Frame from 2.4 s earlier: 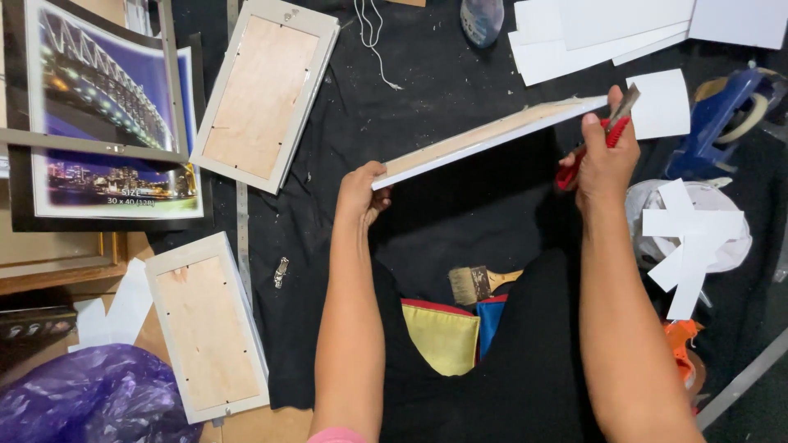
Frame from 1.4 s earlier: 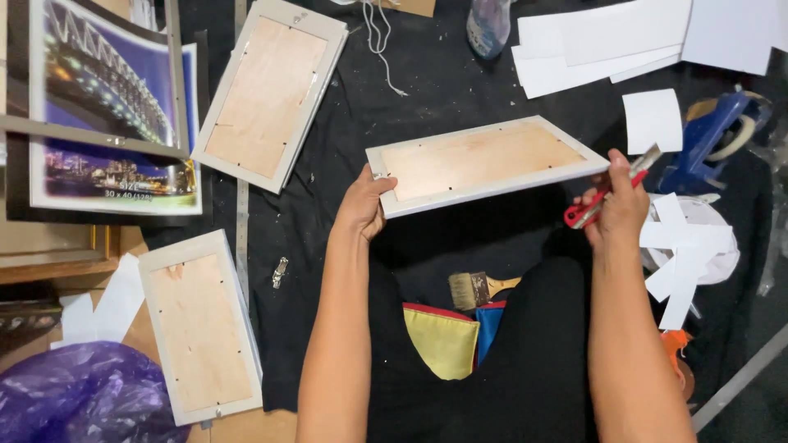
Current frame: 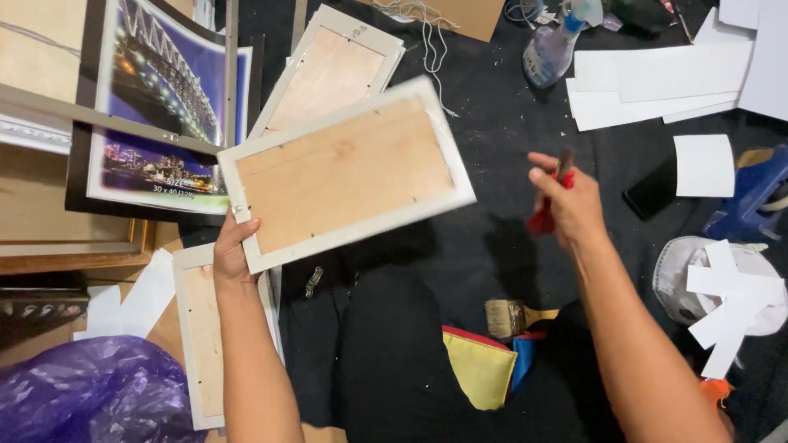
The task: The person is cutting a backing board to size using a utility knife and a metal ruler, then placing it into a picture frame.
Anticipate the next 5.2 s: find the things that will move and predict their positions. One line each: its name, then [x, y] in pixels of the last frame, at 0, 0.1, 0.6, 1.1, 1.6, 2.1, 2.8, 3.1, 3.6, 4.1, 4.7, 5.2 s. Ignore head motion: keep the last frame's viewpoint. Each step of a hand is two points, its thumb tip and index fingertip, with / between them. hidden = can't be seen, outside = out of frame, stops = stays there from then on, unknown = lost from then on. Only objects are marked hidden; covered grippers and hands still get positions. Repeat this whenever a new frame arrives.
white picture frame with plywood back: [345, 172] [374, 221] [413, 321] [418, 282] [316, 132] [305, 122] [321, 131] stops
white picture frame with plywood back: [207, 337] [207, 337] [207, 337] [207, 337] [207, 337] [207, 337] [207, 337] [215, 334] [205, 338] [163, 384] [521, 196] [507, 209]
red utility knife: [552, 197] [557, 175] [494, 283] [499, 256] [454, 228] [475, 272] [486, 261] [488, 263] [497, 264] [544, 259] [633, 244] [609, 238]
left hand: [255, 226]/[240, 192] [262, 234]/[259, 193] [317, 249]/[346, 214] [317, 303]/[346, 294] [245, 170]/[256, 188] [249, 140]/[254, 160] [274, 321]/[217, 317] [260, 352]/[216, 358] [222, 396]/[228, 414] outside [473, 201]/[447, 195] [437, 220]/[416, 226]
right hand: [528, 177]/[530, 163] [526, 159]/[527, 151] [468, 300]/[466, 297] [472, 267]/[464, 261] [432, 211]/[440, 210] [466, 256]/[464, 251] [486, 243]/[491, 227] [487, 253]/[485, 236] [497, 254]/[499, 237] [553, 251]/[549, 233] [631, 219]/[630, 223] [609, 224]/[612, 229]

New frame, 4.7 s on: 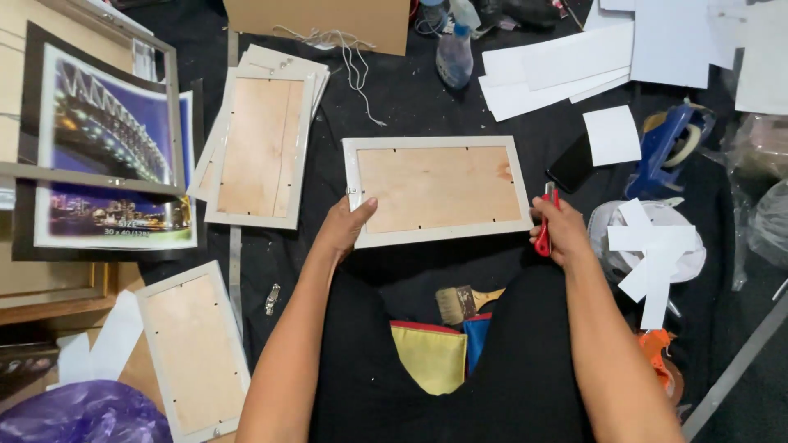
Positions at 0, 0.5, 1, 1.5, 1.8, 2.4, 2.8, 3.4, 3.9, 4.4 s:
white picture frame with plywood back: [437, 190] [433, 204] [438, 209] stops
red utility knife: [545, 220] [525, 217] [403, 215] [398, 210] [405, 202] [463, 197] [471, 194] [395, 226] [386, 229] [394, 229]
left hand: [384, 199]/[368, 197] [368, 222]/[352, 230] [377, 184]/[379, 167] [380, 190]/[383, 177] [381, 189]/[384, 177] [411, 207]/[385, 163] [412, 208]/[393, 173] [362, 223]/[350, 228] [366, 220]/[351, 218] [374, 225]/[359, 216]
right hand: [539, 197]/[542, 201] [523, 205]/[529, 209] [405, 203]/[408, 200] [399, 196]/[399, 196] [407, 189]/[402, 193] [466, 186]/[467, 184] [471, 181]/[467, 184] [398, 236]/[394, 222] [390, 237]/[385, 225] [393, 236]/[398, 230]

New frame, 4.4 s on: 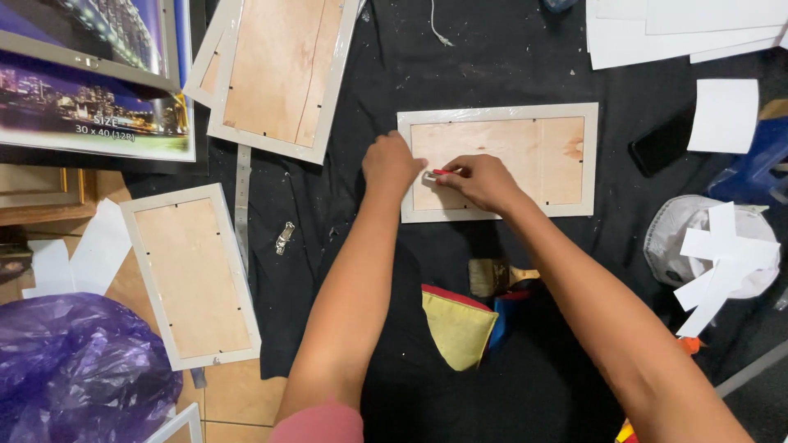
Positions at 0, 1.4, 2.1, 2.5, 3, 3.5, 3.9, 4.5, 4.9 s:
white picture frame with plywood back: [497, 162] [497, 162] [497, 162] [497, 162] [497, 162] [497, 162] [512, 155] [502, 153] [502, 159]
red utility knife: [443, 175] [582, 185] [558, 202] [634, 182] [537, 180] [557, 168] [619, 158] [591, 157] [597, 175]
left hand: [418, 164]/[400, 148] [455, 206]/[462, 190] [538, 220]/[539, 202] [536, 216]/[541, 202] [495, 202]/[486, 159] [490, 201]/[479, 159] [447, 142]/[434, 127] [413, 161]/[386, 148] [416, 164]/[385, 143]
right hand: [443, 184]/[446, 176] [580, 188]/[586, 180] [565, 198]/[568, 196] [661, 161]/[648, 169] [566, 174]/[554, 176] [578, 166]/[569, 159] [593, 153]/[607, 167] [585, 167]/[600, 164] [582, 176]/[596, 168]

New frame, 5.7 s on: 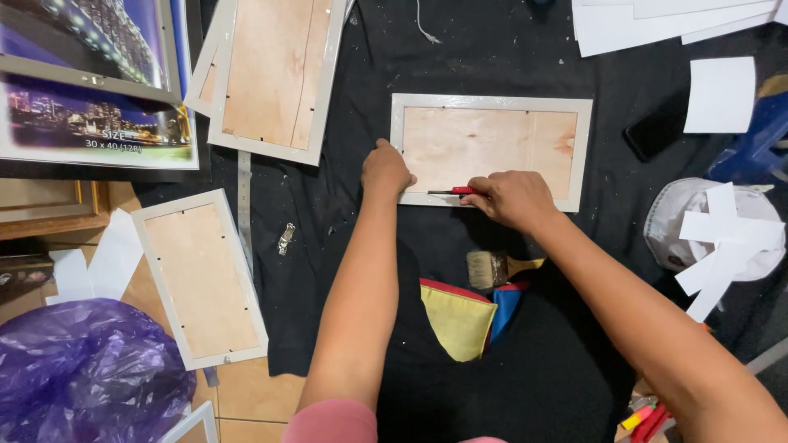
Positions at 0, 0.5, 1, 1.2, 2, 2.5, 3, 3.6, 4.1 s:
red utility knife: [463, 191] [463, 190] [482, 119] [495, 106] [530, 113] [499, 106] [459, 112] [480, 106] [580, 199]
left hand: [407, 179]/[381, 153] [409, 178]/[381, 153] [439, 169]/[429, 130] [442, 178]/[436, 143] [443, 179]/[435, 143] [448, 181]/[434, 141] [452, 185]/[435, 140] stops
right hand: [469, 199]/[475, 188] [474, 197]/[476, 185] [493, 126]/[492, 115] [504, 112]/[504, 102] [542, 117]/[539, 104] [511, 112]/[511, 101] [469, 115]/[469, 105] [497, 111]/[495, 103] [580, 208]/[588, 198]

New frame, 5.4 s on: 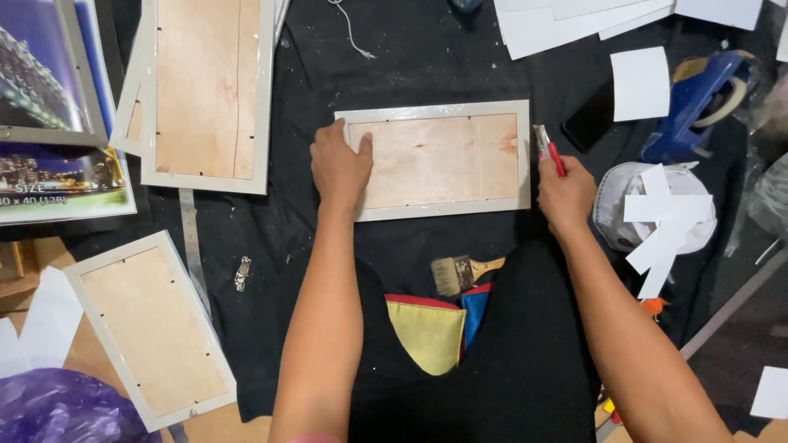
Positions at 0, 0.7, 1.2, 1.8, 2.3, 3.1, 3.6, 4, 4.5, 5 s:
red utility knife: [553, 155] [522, 160] [492, 206] [462, 211] [412, 201] [529, 179] [545, 166] [550, 175] [550, 175] [553, 183]
left hand: [370, 141]/[349, 124] [418, 216]/[427, 165] [362, 147]/[340, 129] [390, 188]/[371, 141] [361, 187]/[335, 144] [409, 202]/[395, 150] [406, 198]/[408, 202] [414, 212]/[386, 157] [392, 216]/[356, 143] [401, 207]/[355, 138]
right hand: [543, 163]/[545, 162] [520, 178]/[531, 158] [494, 217]/[488, 206] [460, 221]/[462, 214] [421, 206]/[416, 198] [519, 188]/[523, 183] [546, 171]/[561, 164] [517, 193]/[516, 185] [513, 200]/[514, 194] [548, 181]/[571, 180]

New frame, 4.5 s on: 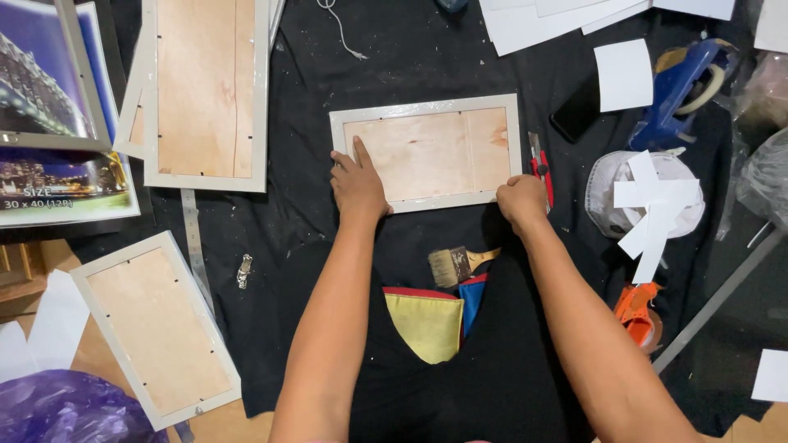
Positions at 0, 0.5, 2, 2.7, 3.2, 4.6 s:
red utility knife: [542, 170] [544, 176] [397, 208] [419, 212] [424, 219] [428, 233]
left hand: [389, 212]/[352, 141] [396, 202]/[351, 137] [364, 180]/[336, 131] [367, 205]/[340, 144] [373, 209]/[374, 150] [392, 184]/[398, 162]
right hand: [506, 194]/[507, 188] [540, 174]/[562, 173] [401, 212]/[393, 206] [404, 222]/[395, 208] [406, 224]/[400, 204] [433, 268]/[450, 231]

